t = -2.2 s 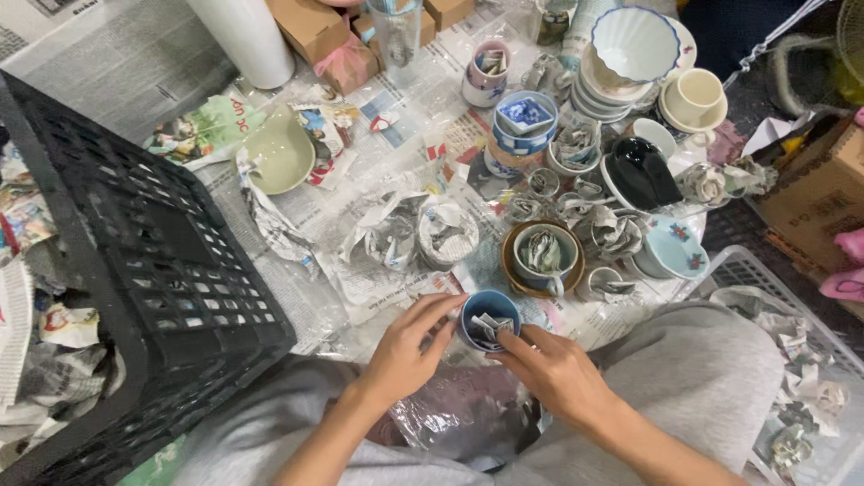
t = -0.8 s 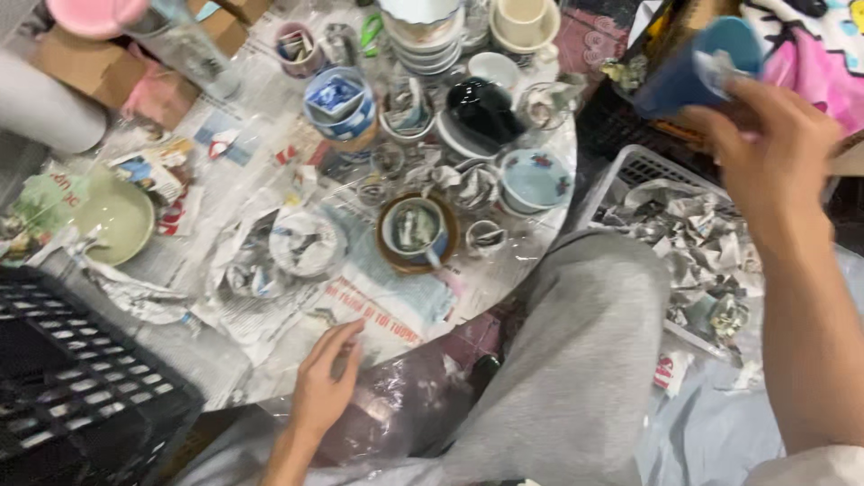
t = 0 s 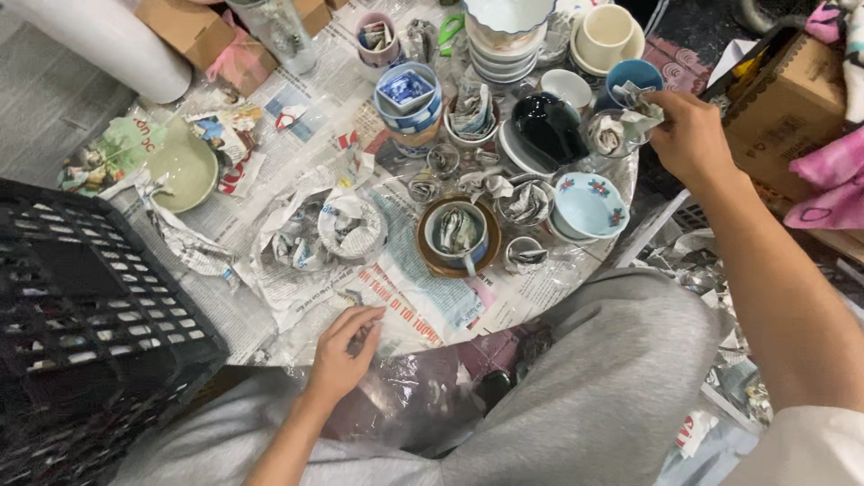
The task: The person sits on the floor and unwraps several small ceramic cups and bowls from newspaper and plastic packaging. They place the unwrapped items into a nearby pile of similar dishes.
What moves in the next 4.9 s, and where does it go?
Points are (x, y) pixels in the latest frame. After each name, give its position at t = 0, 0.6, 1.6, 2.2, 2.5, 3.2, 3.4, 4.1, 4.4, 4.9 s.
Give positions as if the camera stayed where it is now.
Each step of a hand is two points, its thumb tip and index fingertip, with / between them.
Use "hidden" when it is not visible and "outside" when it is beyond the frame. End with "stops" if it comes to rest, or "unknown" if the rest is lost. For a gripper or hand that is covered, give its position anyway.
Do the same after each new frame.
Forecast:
blue mug stuffed with paper: (630, 86) (606, 93) stops
white patterned mug: (350, 227) (350, 227) (349, 231) (354, 376) (373, 382) (370, 391) (361, 388) (364, 392) (365, 389) (377, 367)
newspaper wrapping sheet: (350, 223) (350, 223) (346, 224) (351, 369) (371, 376) (369, 387) (363, 384) (370, 380) (374, 376) (391, 358)
left hand: (377, 329)/(381, 309) (372, 329)/(378, 311) (357, 362)/(346, 333) (343, 384)/(345, 346) (343, 376)/(348, 345) (337, 372)/(354, 361) (328, 373)/(348, 356) (333, 370)/(355, 350) stops
right hand: (653, 132)/(648, 97) (669, 131)/(675, 105) (359, 272)/(360, 258) (369, 438)/(360, 404) (380, 418)/(397, 387) (372, 443)/(372, 406) (377, 434)/(375, 397) (388, 406)/(386, 374) (391, 407)/(380, 371) (403, 346)/(399, 332)

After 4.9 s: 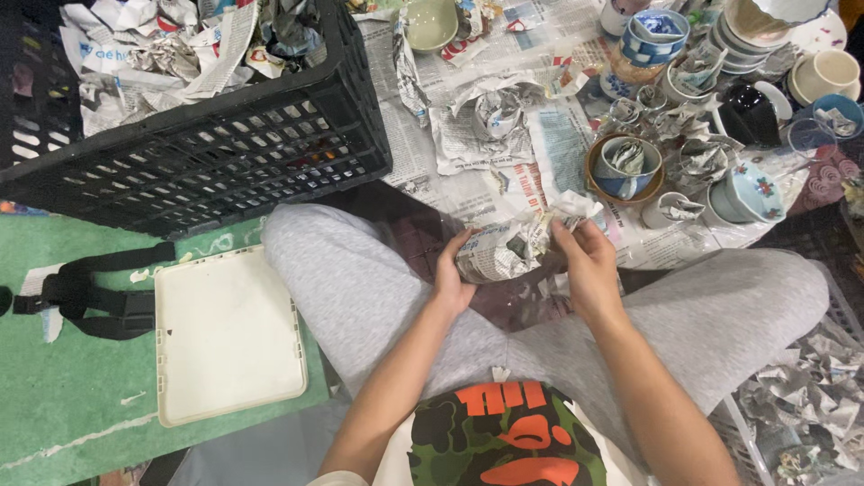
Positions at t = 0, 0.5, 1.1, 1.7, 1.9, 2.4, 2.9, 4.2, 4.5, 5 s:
white patterned mug: (491, 254) (480, 256) (480, 254) (484, 260) (482, 263) (485, 265) (489, 270) (476, 267) stops
newspaper wrapping sheet: (520, 244) (525, 268) (507, 295) (490, 295) (487, 277) (493, 276) (499, 296) (472, 300) (466, 309) (465, 300)
right hand: (559, 223)/(555, 215) (558, 305)/(544, 281) (536, 307)/(523, 281) (526, 279)/(530, 271) (547, 267)/(549, 266) (573, 248)/(567, 246) (520, 309)/(519, 299) (503, 313)/(490, 294) (485, 311)/(479, 295) (502, 286)/(504, 278)

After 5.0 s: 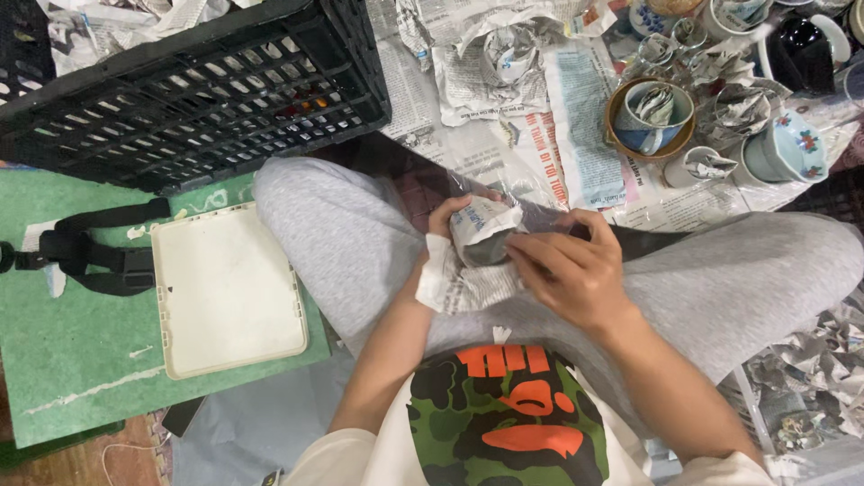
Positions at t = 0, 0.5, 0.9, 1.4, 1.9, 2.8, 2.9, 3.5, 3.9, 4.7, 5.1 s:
white patterned mug: (483, 231) (507, 237) (513, 244) (525, 235) (505, 217) (489, 202) (491, 206) (516, 197) (513, 241) (578, 148) (573, 131)
newspaper wrapping sheet: (473, 263) (519, 248) (518, 253) (530, 247) (517, 237) (517, 264) (519, 267) (528, 256) (514, 265) (505, 207) (508, 222)
left hand: (465, 199)/(494, 197) (501, 229)/(486, 175) (501, 232)/(502, 200) (482, 203)/(520, 209) (476, 190)/(492, 189) (459, 186)/(483, 180) (463, 189)/(484, 182) (429, 181)/(463, 153) (492, 213)/(507, 191) (482, 216)/(486, 186) (484, 222)/(489, 190)
right hand: (514, 250)/(516, 242) (528, 255)/(541, 190) (521, 267)/(519, 221) (534, 257)/(542, 199) (522, 260)/(511, 256) (509, 259)/(526, 222) (511, 247)/(529, 205) (525, 228)/(535, 211) (537, 274)/(533, 252) (568, 182)/(588, 169) (558, 166)/(576, 149)

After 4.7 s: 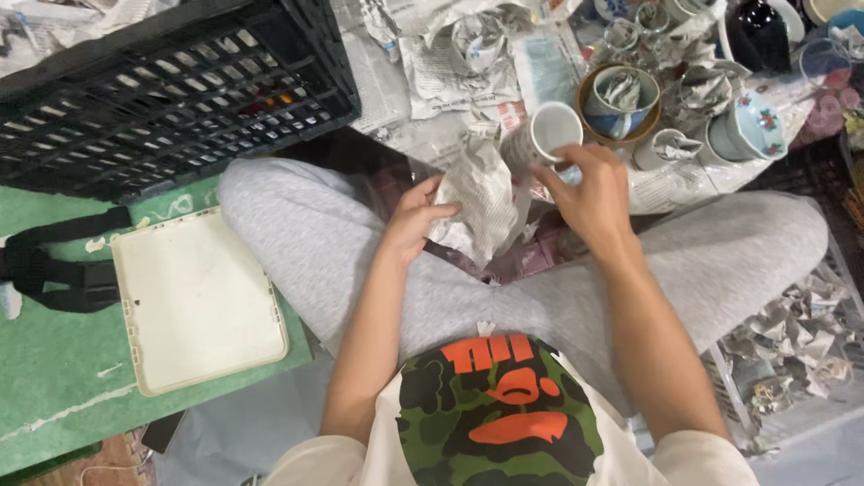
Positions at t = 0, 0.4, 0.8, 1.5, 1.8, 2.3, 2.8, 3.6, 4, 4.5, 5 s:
newspaper wrapping sheet: (477, 200) (480, 215) (475, 221) (478, 209) (478, 188) (482, 190) (470, 221) (503, 264) (489, 267) (474, 255) (487, 258)
left hand: (454, 211)/(456, 180) (456, 216)/(459, 184) (452, 215)/(459, 183) (454, 210)/(456, 182) (452, 191)/(445, 173) (456, 209)/(451, 172) (446, 246)/(436, 200) (479, 275)/(471, 246) (476, 269)/(487, 249) (456, 241)/(471, 233) (465, 252)/(476, 245)
right hand: (535, 172)/(554, 158) (525, 157)/(541, 139) (523, 175)/(551, 145) (488, 218)/(495, 184) (509, 191)/(512, 164) (506, 191)/(541, 144) (485, 252)/(486, 210) (514, 245)/(525, 230) (497, 263)/(494, 241) (481, 285)/(467, 256) (492, 277)/(489, 257)

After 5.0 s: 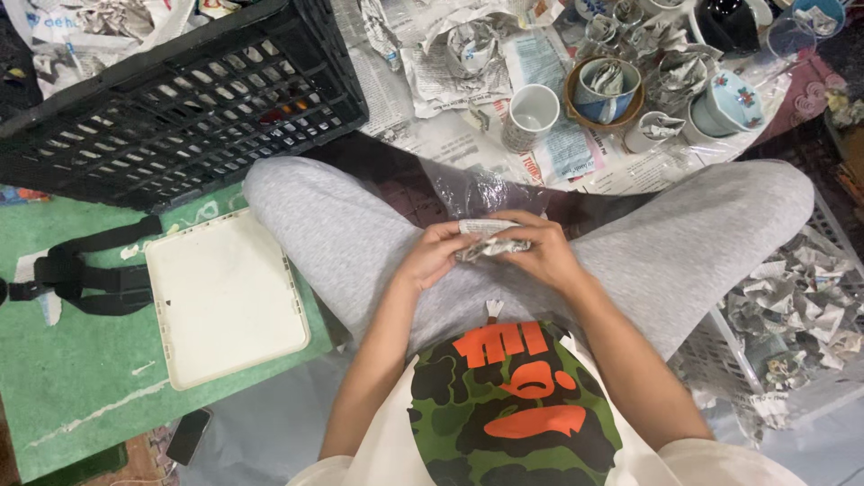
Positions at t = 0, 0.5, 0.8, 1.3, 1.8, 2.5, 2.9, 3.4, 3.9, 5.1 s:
white patterned mug: (531, 116) (531, 116) (531, 116) (531, 116) (531, 116) (531, 116) (532, 115) (532, 115) (691, 90) outside
newspaper wrapping sheet: (491, 240) (510, 224) (505, 222) (585, 103) (539, 113) (531, 109) (530, 111) (531, 115) (716, 91) hidden
left hand: (470, 237)/(481, 231) (481, 240)/(482, 216) (476, 231)/(483, 221) (477, 229)/(480, 214) (483, 238)/(484, 225) (482, 238)/(473, 203) (485, 240)/(476, 207) (488, 225)/(476, 182) (495, 167)/(476, 122) (479, 103)/(485, 79)
right hand: (497, 255)/(492, 236) (503, 231)/(509, 208) (509, 229)/(506, 211) (584, 108)/(589, 90) (552, 121)/(547, 102) (543, 121)/(538, 105) (509, 148)/(531, 113) (520, 142)/(529, 126) (671, 138)/(699, 112) outside

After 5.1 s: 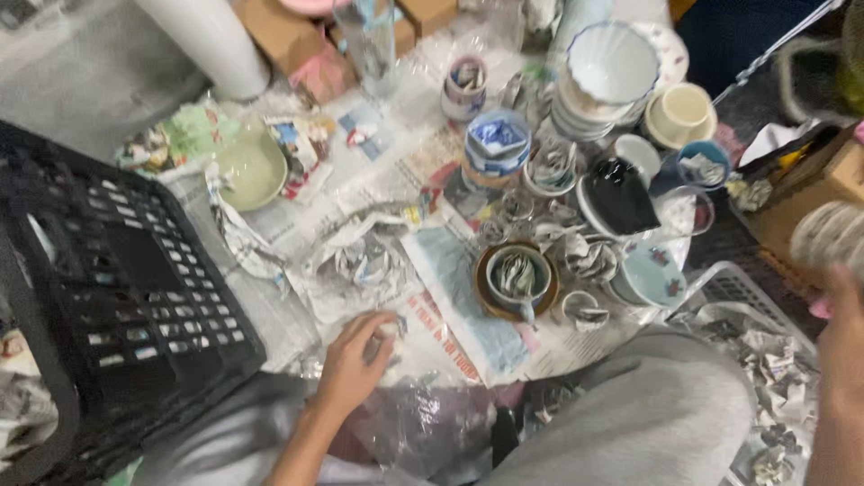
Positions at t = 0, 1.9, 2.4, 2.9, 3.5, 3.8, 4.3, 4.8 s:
white patterned mug: (830, 239) (729, 171) (630, 211) (738, 121) (712, 43) (685, 48) (679, 49) (661, 47)
newspaper wrapping sheet: hidden hidden (649, 213) (670, 125) (683, 67) (687, 48) (683, 48) (663, 43)
left hand: (389, 342)/(391, 315) (381, 308)/(363, 292) (393, 312)/(373, 295) (392, 312)/(363, 290) (394, 314)/(363, 297) (394, 313)/(363, 296) (393, 312)/(363, 296) (391, 314)/(362, 303)
right hand: (808, 308)/(816, 302) (728, 282)/(740, 263) (632, 264)/(638, 239) (718, 179)/(733, 174) (692, 77)/(706, 66) (683, 79)/(690, 61) (683, 77)/(686, 58) (698, 100)/(697, 94)

